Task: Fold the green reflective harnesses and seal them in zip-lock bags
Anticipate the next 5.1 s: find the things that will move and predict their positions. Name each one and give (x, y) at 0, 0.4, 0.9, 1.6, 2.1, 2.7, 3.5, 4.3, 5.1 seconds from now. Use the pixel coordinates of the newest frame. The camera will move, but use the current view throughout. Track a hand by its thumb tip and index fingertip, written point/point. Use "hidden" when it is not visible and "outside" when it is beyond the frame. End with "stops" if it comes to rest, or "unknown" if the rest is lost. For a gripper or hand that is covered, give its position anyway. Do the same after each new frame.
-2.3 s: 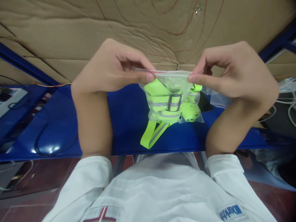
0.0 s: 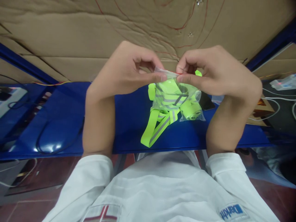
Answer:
zip-lock bag with green harness and black buckle: (169, 94) (167, 102) (172, 100) (175, 106) (175, 106) (171, 105) stops
left hand: (172, 79)/(164, 76) (176, 81)/(165, 83) (168, 75)/(165, 75) (174, 93)/(170, 91) (173, 93)/(169, 92) (173, 94)/(168, 93) (168, 92)/(168, 90) (170, 92)/(170, 91) (170, 93)/(167, 92)
right hand: (179, 79)/(181, 80) (175, 83)/(178, 84) (178, 85)/(177, 86) (179, 89)/(179, 90) (180, 89)/(180, 92) (183, 91)/(174, 91) (181, 94)/(177, 94) (180, 92)/(178, 94) (186, 93)/(180, 92)

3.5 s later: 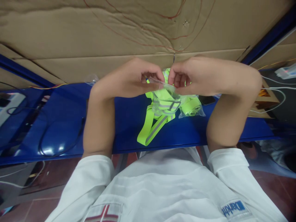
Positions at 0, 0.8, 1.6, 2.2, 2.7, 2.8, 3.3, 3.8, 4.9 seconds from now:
zip-lock bag with green harness and black buckle: (165, 101) (166, 102) (165, 102) (165, 102) (165, 100) (165, 100) (165, 97) (168, 97) (159, 78)
left hand: (163, 88)/(163, 86) (165, 88)/(165, 87) (165, 89)/(162, 88) (164, 88)/(166, 88) (165, 85)/(164, 84) (164, 84)/(164, 84) (170, 82)/(166, 81) (167, 83)/(157, 87) (150, 65)/(144, 65)
right hand: (177, 90)/(173, 89) (176, 87)/(174, 89) (183, 88)/(176, 87) (177, 87)/(180, 90) (176, 87)/(176, 88) (178, 89)/(174, 87) (174, 85)/(174, 86) (180, 87)/(179, 83) (170, 66)/(169, 63)

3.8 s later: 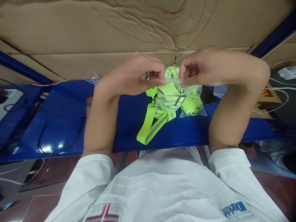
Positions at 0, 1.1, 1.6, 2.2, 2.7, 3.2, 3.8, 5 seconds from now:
zip-lock bag with green harness and black buckle: (169, 96) (161, 76) (136, 57) (144, 84) stops
zip-lock bag with folded green striped harness: (172, 73) (172, 73) (172, 73) (178, 76) (176, 65) (159, 81) (159, 80) (162, 79)
left hand: (170, 81)/(159, 85) (152, 63)/(146, 62) (119, 28)/(116, 24) (130, 63)/(135, 47) (171, 65)/(158, 74) (160, 79)/(147, 81) (154, 78)/(147, 82) (158, 79)/(149, 81)
right hand: (182, 86)/(182, 82) (173, 64)/(172, 60) (187, 73)/(189, 72) (186, 81)/(190, 84) (169, 60)/(175, 63) (151, 69)/(162, 81) (160, 73)/(164, 83) (161, 72)/(162, 75)

